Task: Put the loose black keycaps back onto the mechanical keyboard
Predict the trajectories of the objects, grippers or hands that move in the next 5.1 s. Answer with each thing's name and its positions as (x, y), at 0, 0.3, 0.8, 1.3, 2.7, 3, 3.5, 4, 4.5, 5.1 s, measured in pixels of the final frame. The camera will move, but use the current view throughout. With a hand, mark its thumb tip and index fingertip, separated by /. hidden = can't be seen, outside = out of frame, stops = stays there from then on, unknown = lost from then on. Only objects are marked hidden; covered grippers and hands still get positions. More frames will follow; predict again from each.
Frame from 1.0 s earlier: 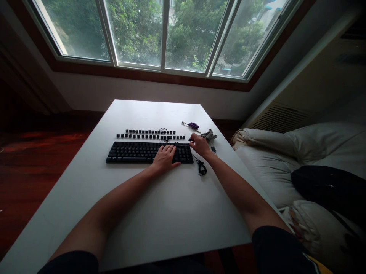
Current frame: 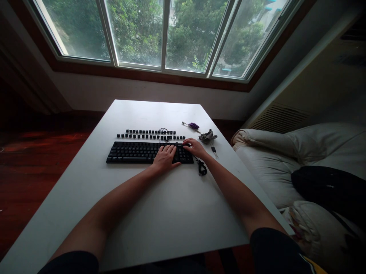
right hand: (185, 147)/(183, 145) (184, 147)/(182, 146) (185, 148)/(182, 145) (185, 147)/(182, 146) (191, 140)/(187, 142) (188, 142)/(186, 142) (187, 140)/(187, 139) (185, 139)/(186, 137) (184, 144)/(182, 143) (182, 146)/(180, 145)

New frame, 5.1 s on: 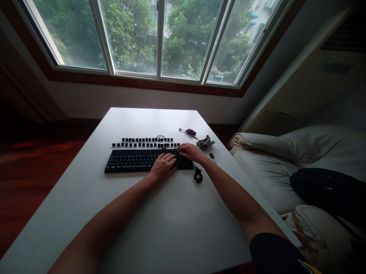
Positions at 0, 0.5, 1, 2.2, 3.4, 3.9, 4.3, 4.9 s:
left hand: (176, 168)/(178, 161) (176, 168)/(178, 160) (176, 168)/(178, 160) (176, 167)/(178, 160) (174, 166)/(176, 157) (173, 164)/(176, 156) (169, 159)/(170, 153) (171, 160)/(173, 153)
right hand: (180, 154)/(177, 153) (182, 146)/(180, 147) (183, 149)/(180, 148) (180, 146)/(180, 143) (179, 143)/(179, 142) (176, 146)/(175, 144) (175, 149)/(174, 147) (182, 143)/(179, 142)

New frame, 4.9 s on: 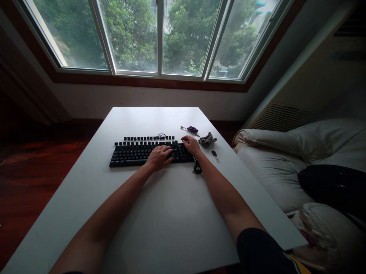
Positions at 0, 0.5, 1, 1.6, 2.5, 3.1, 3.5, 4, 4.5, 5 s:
left hand: (172, 158)/(174, 150) (174, 153)/(174, 147) (172, 143)/(173, 142) (175, 147)/(176, 146) (178, 144)/(176, 144) (178, 146)/(170, 142) (177, 147)/(171, 142) (167, 139)/(169, 138) (171, 142)/(173, 142) (179, 143)/(179, 141)

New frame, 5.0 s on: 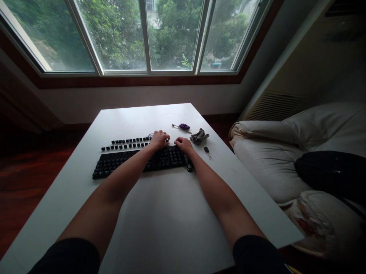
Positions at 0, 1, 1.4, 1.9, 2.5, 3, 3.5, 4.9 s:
black keycap: (167, 142) (163, 146) (164, 148) (163, 148) hidden hidden hidden hidden
left hand: (169, 143)/(170, 140) (162, 147)/(164, 146) (162, 150)/(164, 150) (162, 150)/(164, 150) (163, 150)/(161, 144) (164, 143)/(165, 141) (165, 142)/(166, 141) (159, 152)/(160, 152)

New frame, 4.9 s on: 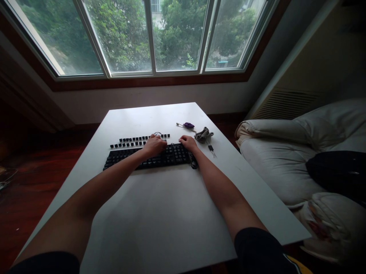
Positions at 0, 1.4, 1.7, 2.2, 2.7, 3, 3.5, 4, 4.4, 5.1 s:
black keycap: hidden (163, 141) (163, 141) (158, 139) (158, 147) (157, 147) (157, 147) (156, 147) (157, 147) hidden
left hand: (164, 149)/(165, 150) (163, 142)/(163, 138) (164, 143)/(164, 139) (158, 142)/(159, 140) (157, 149)/(159, 148) (157, 149)/(159, 148) (156, 150)/(158, 150) (156, 150)/(158, 149) (156, 150)/(158, 150) (160, 149)/(157, 141)

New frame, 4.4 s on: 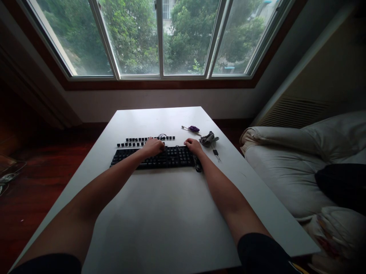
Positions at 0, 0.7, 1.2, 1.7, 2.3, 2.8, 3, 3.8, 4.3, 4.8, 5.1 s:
black keycap: hidden hidden hidden (162, 142) (160, 143) (158, 149) (158, 150) hidden hidden hidden hidden
left hand: (161, 151)/(163, 151) (165, 150)/(162, 142) (164, 146)/(164, 141) (164, 144)/(164, 143) (160, 144)/(161, 142) (158, 150)/(158, 150) (158, 151)/(158, 151) (153, 166)/(154, 150) (159, 167)/(159, 152) (156, 167)/(156, 151) (156, 167)/(156, 151)
right hand: (185, 143)/(185, 144) (185, 143)/(185, 145) (185, 143)/(185, 144) (185, 143)/(185, 144) (185, 143)/(185, 144) (186, 143)/(185, 144) (186, 143)/(185, 144) (176, 143)/(174, 141) (158, 160)/(157, 150) (158, 166)/(158, 150) (158, 166)/(158, 150)

